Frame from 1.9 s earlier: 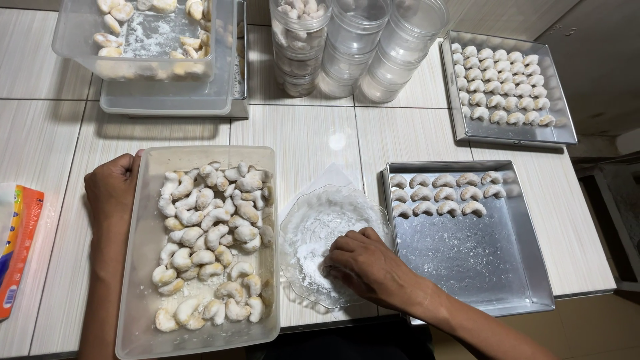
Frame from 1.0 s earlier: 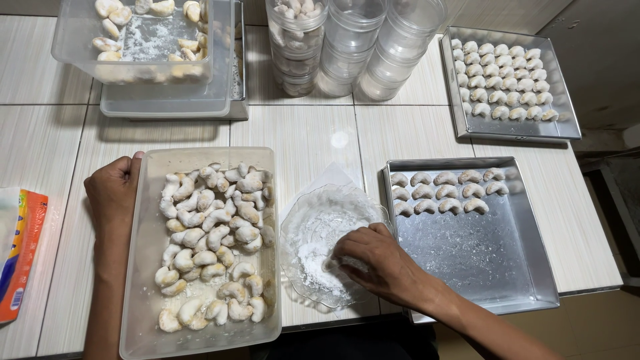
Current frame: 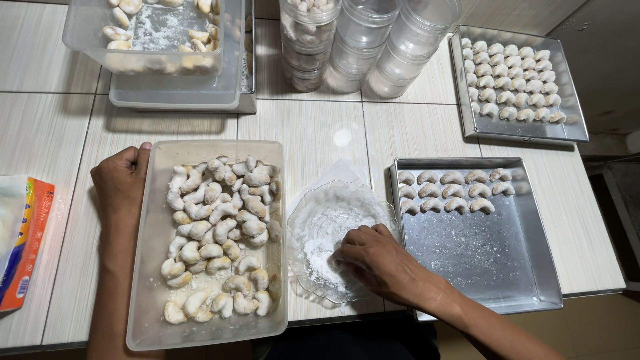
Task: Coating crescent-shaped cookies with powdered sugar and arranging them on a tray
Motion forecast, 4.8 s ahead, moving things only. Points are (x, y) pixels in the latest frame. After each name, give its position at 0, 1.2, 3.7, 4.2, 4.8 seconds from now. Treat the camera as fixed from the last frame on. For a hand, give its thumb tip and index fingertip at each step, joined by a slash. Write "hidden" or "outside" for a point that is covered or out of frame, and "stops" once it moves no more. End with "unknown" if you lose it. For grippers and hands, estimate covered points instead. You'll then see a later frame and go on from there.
sugar-coated crescent cookie: hidden (346, 247) (506, 202) stops
right hand: (343, 265)/(335, 263) (362, 246)/(360, 242) (516, 213)/(513, 203) (514, 214)/(508, 204) (411, 223)/(395, 226)

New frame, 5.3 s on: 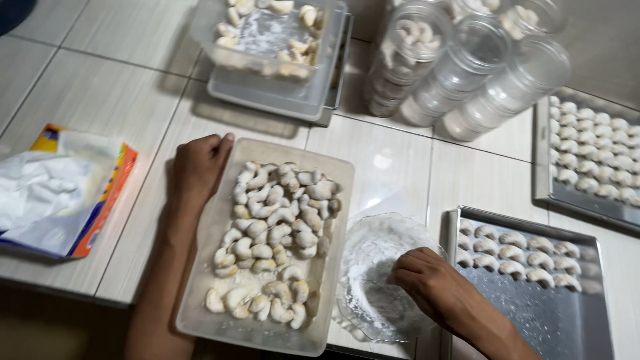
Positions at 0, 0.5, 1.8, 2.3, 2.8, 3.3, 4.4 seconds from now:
left hand: (231, 136)/(212, 165) (229, 135)/(207, 165) (232, 136)/(219, 165) (235, 138)/(220, 163) (234, 140)/(221, 164) (239, 142)/(225, 164) (222, 150)/(217, 168)
right hand: (395, 282)/(389, 285) (400, 279)/(387, 276) (317, 232)/(318, 229) (303, 211)/(299, 197) (290, 184)/(286, 177) (344, 238)/(341, 218) (379, 301)/(379, 298)

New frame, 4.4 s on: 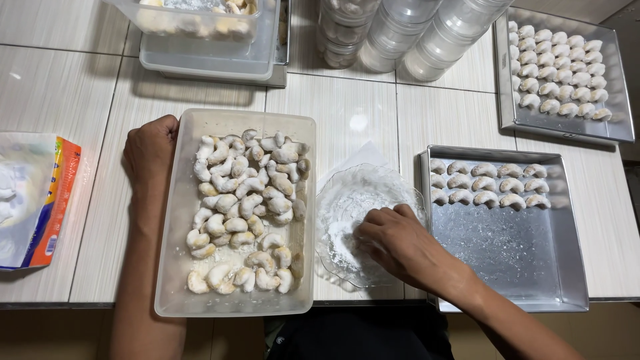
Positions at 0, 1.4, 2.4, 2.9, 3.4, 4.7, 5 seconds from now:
sugar-coated crescent cookie: hidden (361, 241) (357, 250) (358, 247) (372, 241) hidden (373, 236)
left hand: (173, 129)/(172, 149) (166, 138)/(167, 146) (166, 139)/(166, 147) (170, 138)/(169, 146) (167, 137)/(161, 148) stops
right hand: (359, 250)/(360, 248) (367, 249)/(362, 238) (366, 260)/(361, 245) (374, 258)/(367, 247) (393, 251)/(379, 237) (377, 233)/(368, 228) (391, 245)/(372, 242)

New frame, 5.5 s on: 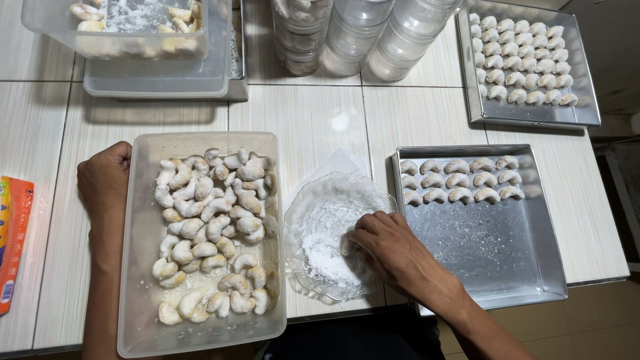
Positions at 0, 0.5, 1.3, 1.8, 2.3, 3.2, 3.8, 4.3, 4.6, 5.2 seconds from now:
sugar-coated crescent cookie: (346, 245) (342, 251) (417, 218) (409, 215) stops
sugar-coated crescent cookie: hidden hidden hidden hidden hidden hidden hidden (246, 195) (300, 224) (332, 240)
left hand: (126, 164)/(124, 175) (128, 163)/(119, 176) (126, 166)/(118, 176) (129, 165)/(122, 175) (133, 162)/(124, 174) (133, 141)/(121, 174) (123, 144)/(108, 176) (126, 143)/(111, 178) (133, 141)/(124, 174) (123, 167)/(123, 172)
right hand: (362, 248)/(350, 245) (359, 250)/(346, 245) (422, 229)/(425, 209) (415, 227)/(414, 212) (407, 234)/(404, 219) (275, 212)/(266, 199) (265, 189)/(256, 186) (255, 191)/(250, 194) (302, 226)/(298, 226) (333, 257)/(325, 254)

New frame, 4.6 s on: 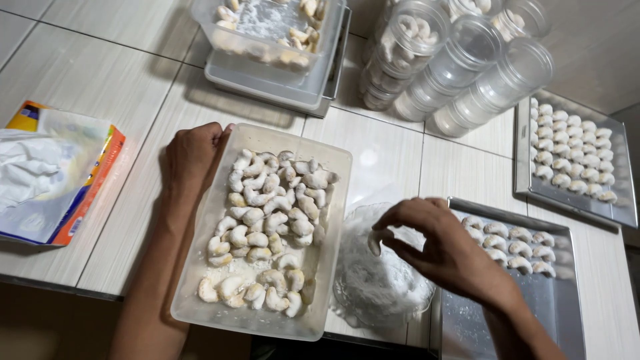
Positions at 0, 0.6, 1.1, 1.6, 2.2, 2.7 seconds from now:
sugar-coated crescent cookie: (377, 240) (388, 264) (395, 279) (383, 283) (381, 280) (380, 278)
left hand: (232, 126)/(213, 152) (209, 146)/(209, 150) stops
right hand: (378, 242)/(375, 241) (379, 281)/(373, 276) (404, 291)/(400, 283) (385, 290)/(386, 291) (386, 289)/(384, 287) (388, 292)/(389, 289)

